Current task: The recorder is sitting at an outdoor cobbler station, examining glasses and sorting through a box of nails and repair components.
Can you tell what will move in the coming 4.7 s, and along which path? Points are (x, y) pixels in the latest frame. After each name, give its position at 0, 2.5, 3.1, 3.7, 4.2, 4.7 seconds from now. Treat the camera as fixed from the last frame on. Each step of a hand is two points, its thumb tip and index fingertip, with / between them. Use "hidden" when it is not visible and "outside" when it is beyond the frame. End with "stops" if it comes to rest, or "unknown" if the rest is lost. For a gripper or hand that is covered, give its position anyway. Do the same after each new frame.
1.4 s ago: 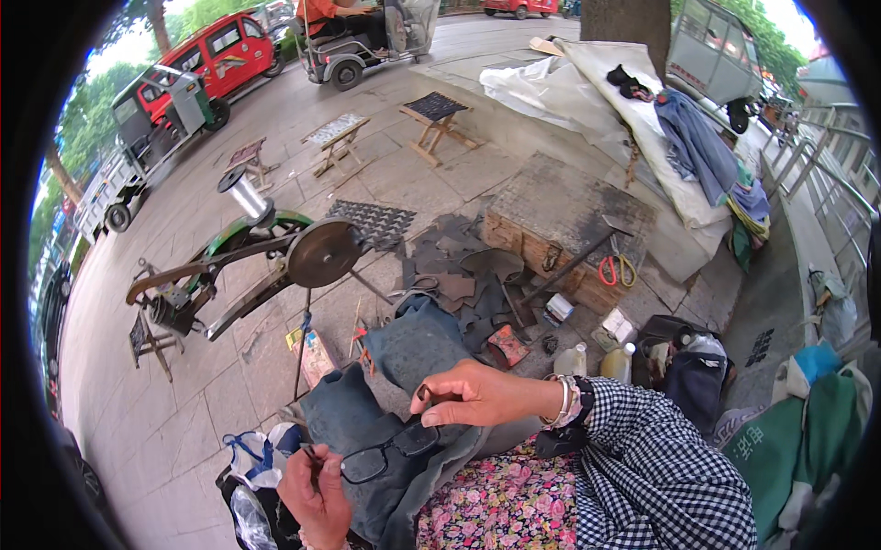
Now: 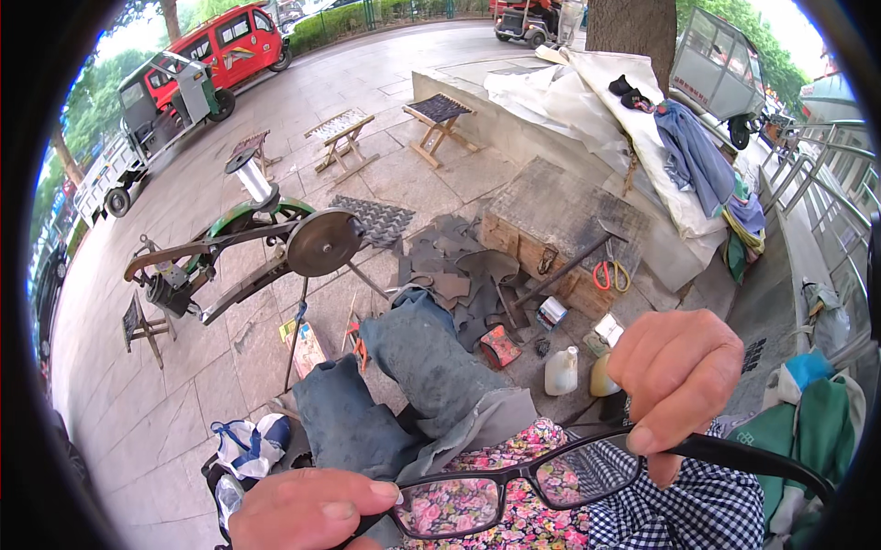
small silver buckle: hidden (396, 405) (387, 415) (376, 426) (398, 323) (401, 319)
left hand: outside/(337, 502) (304, 483)/(296, 474) (401, 455)/(394, 437) (346, 448)/(334, 434) (270, 369)/(275, 372) (326, 346)/(329, 348)
right hand: (662, 479)/(643, 440) (394, 350)/(372, 377) (390, 388)/(361, 418) (370, 398)/(362, 422) (394, 300)/(388, 314) (395, 292)/(391, 308)

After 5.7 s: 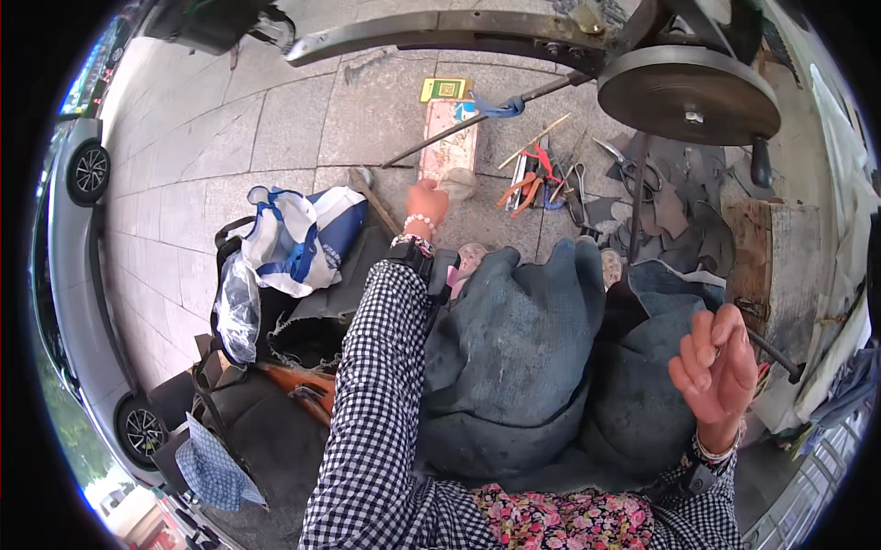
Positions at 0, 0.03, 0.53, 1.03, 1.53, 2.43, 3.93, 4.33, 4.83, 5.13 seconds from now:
small silver buckle: hidden hidden hidden hidden hidden hidden hidden hidden (691, 333) (613, 281)
round grey stone: (458, 183) (458, 183) (464, 182) (494, 209) (486, 222) stops
rusty white tin lid: (449, 142) (449, 142) (449, 142) (449, 142) (449, 142) (452, 145) (493, 154) (524, 175) stops
left hand: (443, 192)/(432, 183) (448, 192)/(435, 180) (470, 204)/(454, 169) (492, 228)/(490, 192) (445, 191)/(449, 195) (446, 178)/(451, 181) (491, 173)/(490, 169) (506, 200)/(508, 200) (566, 203)/(572, 204) (642, 362)/(658, 331)
right hand: (743, 329)/(721, 339) (746, 332)/(723, 342) (753, 345)/(727, 355) (755, 348)/(730, 360) unknown

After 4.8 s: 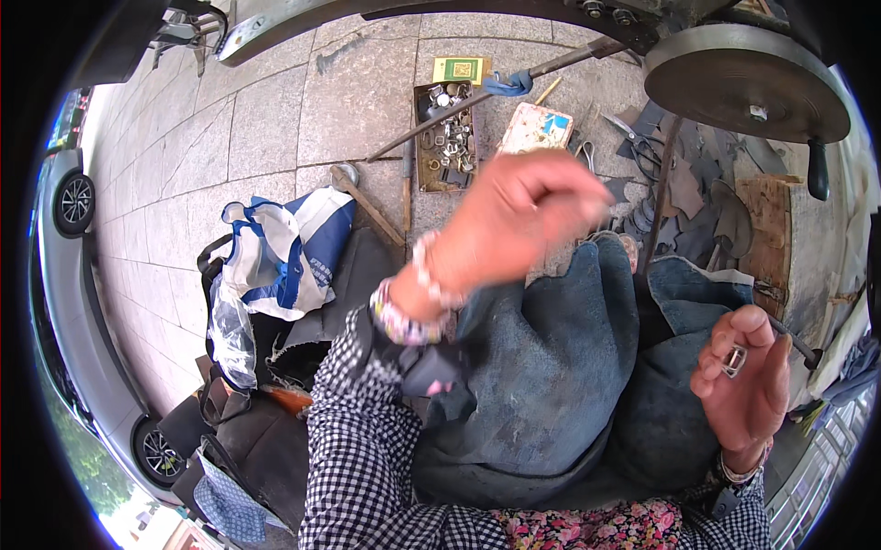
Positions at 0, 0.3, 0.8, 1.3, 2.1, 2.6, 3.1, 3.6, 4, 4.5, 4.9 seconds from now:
small silver buckle: (734, 362) (648, 300) (525, 227) (453, 192) hidden hidden hidden hidden hidden hidden hidden
tin box of metal parts: (445, 136) (445, 136) (445, 136) (445, 136) (439, 138) (438, 178) stops
left hand: (592, 209)/(599, 208) (685, 404)/(704, 369) (668, 401)/(683, 367) (449, 194)/(452, 191) (447, 195)/(444, 196) (439, 225)/(437, 225) (443, 197)/(449, 177) (438, 158)/(437, 153) (439, 153)/(436, 151) (443, 157)/(433, 157) (439, 165)/(434, 164)
right hand: (791, 333)/(741, 315) (782, 315)/(709, 301) (774, 317)/(689, 290) (766, 366)/(701, 318) (770, 385)/(737, 363) (776, 383)/(750, 368) unknown

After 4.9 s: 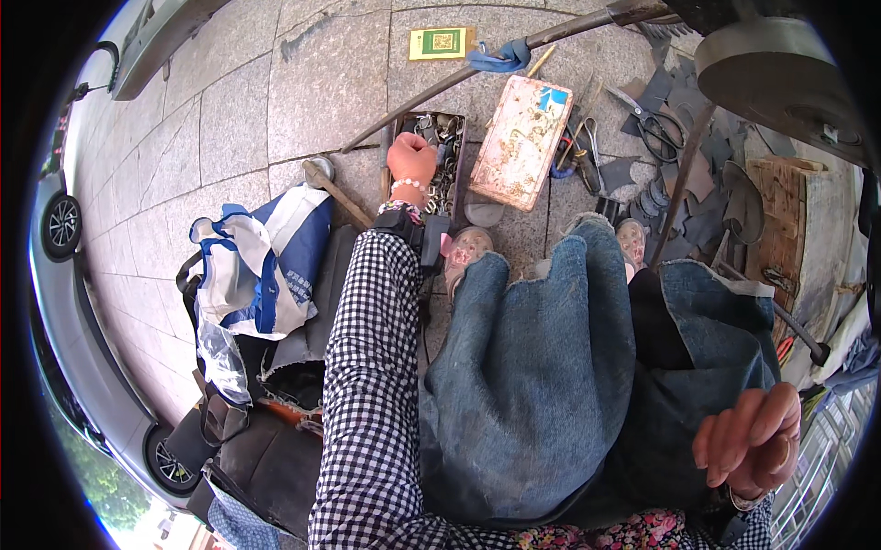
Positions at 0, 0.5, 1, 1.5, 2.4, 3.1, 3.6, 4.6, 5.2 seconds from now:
small metal clasp: hidden (414, 150) (715, 396) hidden hidden hidden hidden hidden hidden
small clear plastic packet: hidden hidden hidden hidden hidden (409, 168) (397, 195) hidden hidden
left hand: (431, 148)/(425, 147) (412, 156)/(407, 153) (689, 389)/(698, 377) (683, 366)/(678, 345) (444, 158)/(442, 150) (402, 172)/(398, 169) (384, 189)/(383, 180) (420, 197)/(442, 173) (417, 192)/(432, 185)
right hand: (783, 443)/(761, 432) (787, 444)/(760, 429) (785, 421)/(737, 349) (792, 431)/(736, 402) (771, 451)/(749, 436) (773, 456)/(754, 438) (774, 457)/(759, 438) (777, 452)/(758, 436) (787, 459)/(771, 441)

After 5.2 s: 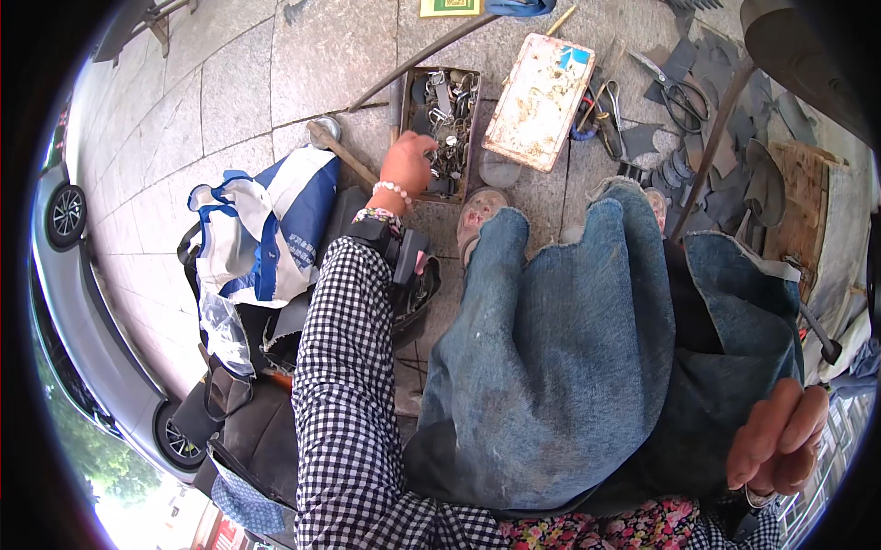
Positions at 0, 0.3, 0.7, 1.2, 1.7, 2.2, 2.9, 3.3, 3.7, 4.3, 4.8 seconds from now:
tin box of metal parts: (438, 133) (438, 133) (438, 133) (438, 133) (436, 138) (426, 166) stops
small metal clasp: hidden hidden hidden hidden hidden (823, 386) (811, 379) (812, 380) (809, 381) (810, 380) (802, 374)
left hand: (420, 158)/(435, 151) (433, 154)/(458, 133) (411, 177)/(431, 167) (429, 170)/(443, 162) (424, 149)/(447, 115) (422, 168)/(441, 154) (438, 142)/(424, 144) (429, 152)/(427, 153) (428, 157)/(432, 157) (431, 154)/(424, 141) (441, 154)/(435, 147)

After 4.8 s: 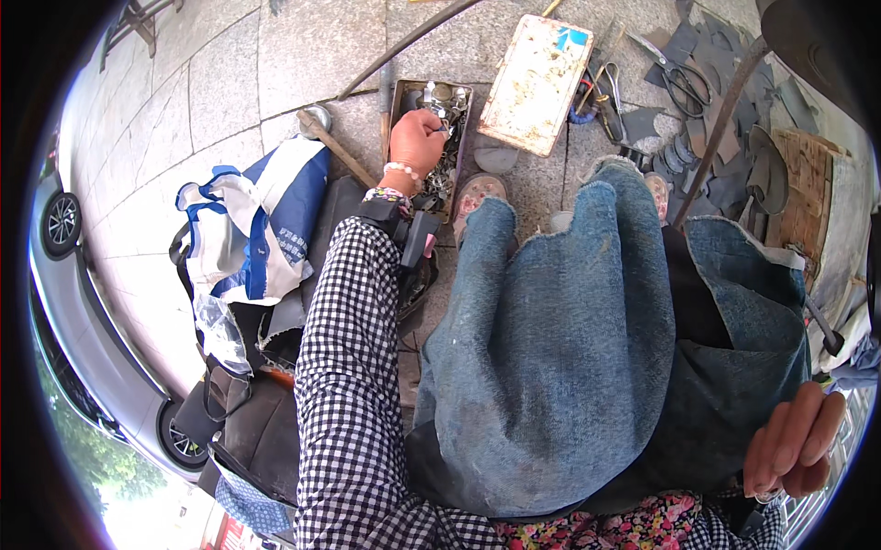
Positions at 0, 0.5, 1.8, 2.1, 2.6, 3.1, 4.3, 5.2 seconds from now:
left hand: (444, 134)/(436, 126) (403, 128)/(407, 121) (433, 139)/(429, 147) (424, 145)/(419, 159) (425, 131)/(416, 120) (418, 143)/(405, 136) (422, 136)/(412, 118) (421, 146)/(438, 135)
right hand: (810, 473)/(807, 444) (804, 483)/(806, 451) (799, 484)/(805, 455) (799, 487)/(802, 457) (804, 483)/(806, 455) (805, 475)/(806, 453) (793, 487)/(805, 455) (802, 481)/(808, 452)

